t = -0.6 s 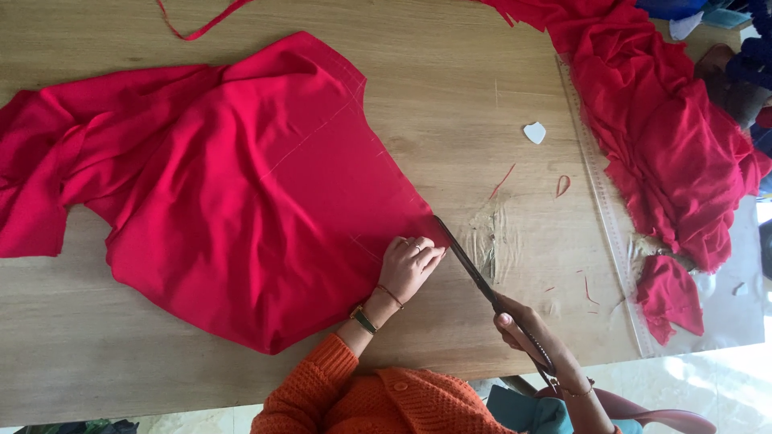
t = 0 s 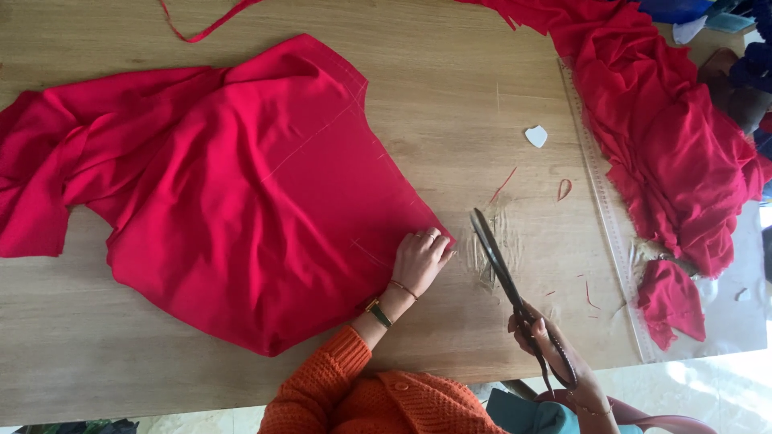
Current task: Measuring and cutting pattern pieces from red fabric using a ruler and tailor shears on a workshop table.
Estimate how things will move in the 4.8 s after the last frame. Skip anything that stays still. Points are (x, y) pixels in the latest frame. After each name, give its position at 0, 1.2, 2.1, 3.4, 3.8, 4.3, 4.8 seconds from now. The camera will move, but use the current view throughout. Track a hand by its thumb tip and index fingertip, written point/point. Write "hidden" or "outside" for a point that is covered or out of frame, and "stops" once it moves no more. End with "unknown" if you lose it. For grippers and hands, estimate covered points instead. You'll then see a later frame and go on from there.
large dark tailor shears: (516, 301) (498, 289) (476, 266) (460, 252) (490, 253) (475, 259) (443, 231)
left hand: (451, 251)/(443, 244) (450, 245)/(445, 251) (451, 250)/(450, 251) (452, 254)/(450, 254) (452, 249)/(448, 242) (424, 211)/(420, 214) (423, 216)/(423, 214)
right hand: (537, 320)/(502, 306) (506, 307)/(492, 312) (480, 274)/(476, 302) (460, 260)/(448, 273) (494, 263)/(479, 271) (489, 273)/(462, 261) (445, 233)/(439, 260)

